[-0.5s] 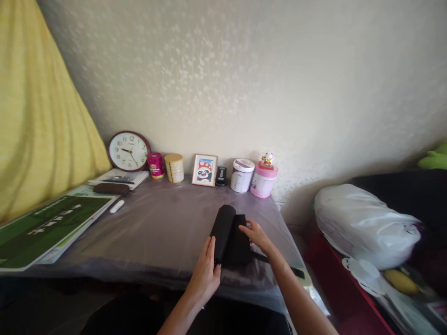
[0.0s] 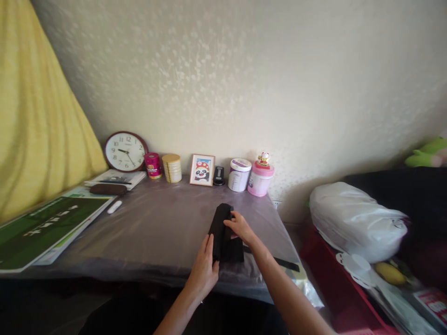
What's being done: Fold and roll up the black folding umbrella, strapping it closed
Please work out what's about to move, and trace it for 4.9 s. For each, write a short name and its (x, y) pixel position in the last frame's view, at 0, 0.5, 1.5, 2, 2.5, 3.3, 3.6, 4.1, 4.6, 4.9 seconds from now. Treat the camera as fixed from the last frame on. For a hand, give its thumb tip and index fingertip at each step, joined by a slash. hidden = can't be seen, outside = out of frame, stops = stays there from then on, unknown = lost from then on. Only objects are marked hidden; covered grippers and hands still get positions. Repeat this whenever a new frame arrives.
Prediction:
right hand: (224, 222)/(227, 213) (220, 221)/(224, 212) (212, 225)/(209, 220) (228, 208)/(226, 203) (243, 221)/(241, 218) (229, 222)/(230, 215) (229, 220)/(229, 217) (226, 218)/(226, 215) (225, 217)/(226, 212) (223, 216)/(224, 211)

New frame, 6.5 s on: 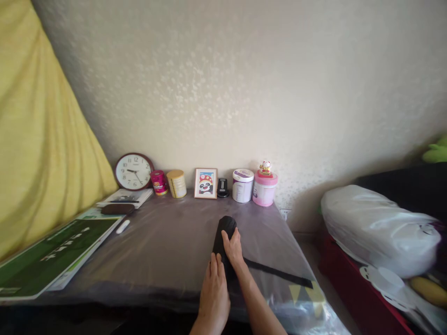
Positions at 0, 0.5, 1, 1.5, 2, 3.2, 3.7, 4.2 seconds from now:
black folding umbrella: (223, 248) (226, 247) (226, 250) (225, 251) (227, 250) (228, 254) (225, 239) (225, 239)
left hand: (215, 286)/(220, 259) (217, 287)/(221, 258) (221, 288)/(216, 257) (222, 291)/(214, 260) (222, 299)/(223, 262) unknown
right hand: (224, 232)/(234, 228) (221, 235)/(235, 226) (220, 234)/(235, 226) (220, 233)/(235, 226) (221, 240)/(237, 230) (224, 237)/(235, 231) (229, 223)/(230, 221) (228, 226)/(230, 223)

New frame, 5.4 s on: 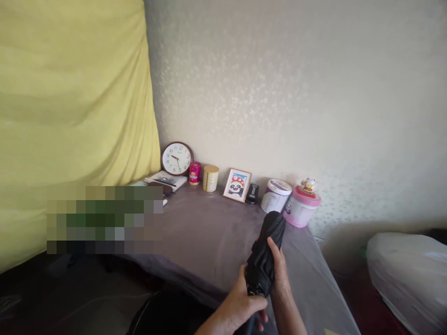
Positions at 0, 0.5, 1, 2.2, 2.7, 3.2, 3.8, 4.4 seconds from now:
black folding umbrella: (265, 256) (264, 258) (262, 259) (263, 263) (262, 262) (261, 261) (257, 258) (248, 260)
left hand: (269, 303)/(259, 270) (264, 306)/(255, 267) (257, 309)/(249, 262) (267, 310)/(256, 263) (253, 310)/(248, 260) (256, 305)/(247, 262) (252, 286)/(242, 249) (239, 288)/(242, 254)
right hand: (269, 239)/(264, 237) (266, 240)/(267, 238) (262, 241)/(268, 236) (268, 241)/(260, 243) (262, 244)/(261, 243) (260, 246)/(259, 244) (258, 248)/(258, 245) (253, 258)/(249, 252)

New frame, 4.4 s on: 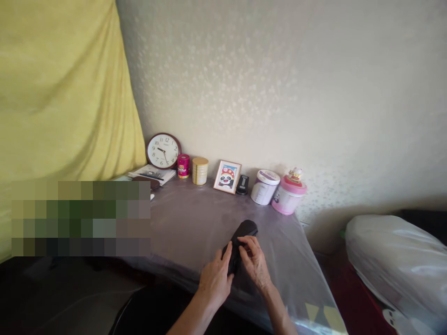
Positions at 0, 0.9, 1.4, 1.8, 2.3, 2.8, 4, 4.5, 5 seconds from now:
left hand: (228, 274)/(231, 242) (226, 278)/(233, 252) (220, 289)/(225, 252) (213, 291)/(228, 255) (214, 290)/(228, 255) (213, 290)/(227, 254) (215, 286)/(225, 253) (201, 265)/(205, 241) (201, 278)/(213, 242)
right hand: (242, 246)/(238, 241) (234, 244)/(232, 242) (239, 240)/(231, 235) (248, 246)/(242, 245) (246, 249)/(239, 237) (242, 248)/(237, 246) (272, 256)/(268, 253) (272, 263)/(266, 259) (274, 266)/(266, 260)

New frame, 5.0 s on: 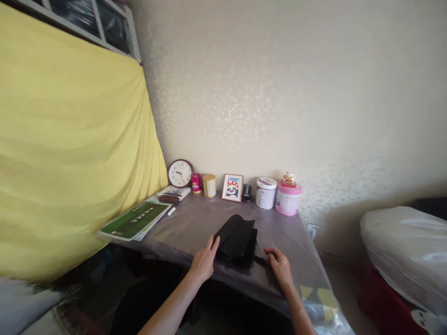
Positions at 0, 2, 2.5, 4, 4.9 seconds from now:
black folding umbrella: (235, 239) (241, 222) (244, 230) (257, 243) (256, 245)
left hand: (211, 265)/(219, 237) (231, 243)/(229, 243) (235, 256)/(232, 241) (232, 264)/(236, 241) (231, 275)/(242, 253)

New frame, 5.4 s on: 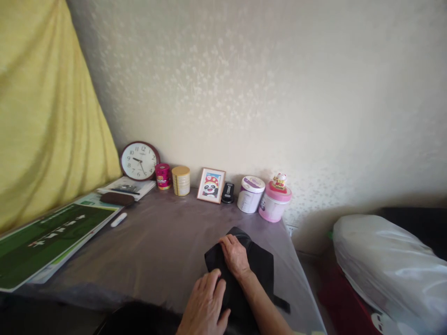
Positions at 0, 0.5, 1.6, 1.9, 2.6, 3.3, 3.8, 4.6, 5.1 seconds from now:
left hand: (220, 310)/(224, 281) (213, 306)/(228, 271) (214, 315)/(223, 270) (214, 313)/(223, 270) (215, 317)/(222, 269) (217, 299)/(209, 261) (222, 303)/(226, 272) (213, 312)/(220, 271) (213, 310)/(220, 270)
right hand: (223, 242)/(219, 244) (226, 240)/(224, 245) (268, 244)/(267, 241) (269, 266)/(270, 265) (232, 247)/(232, 244) (225, 247)/(220, 250) (220, 260)/(213, 258) (233, 232)/(228, 232) (270, 256)/(269, 255)

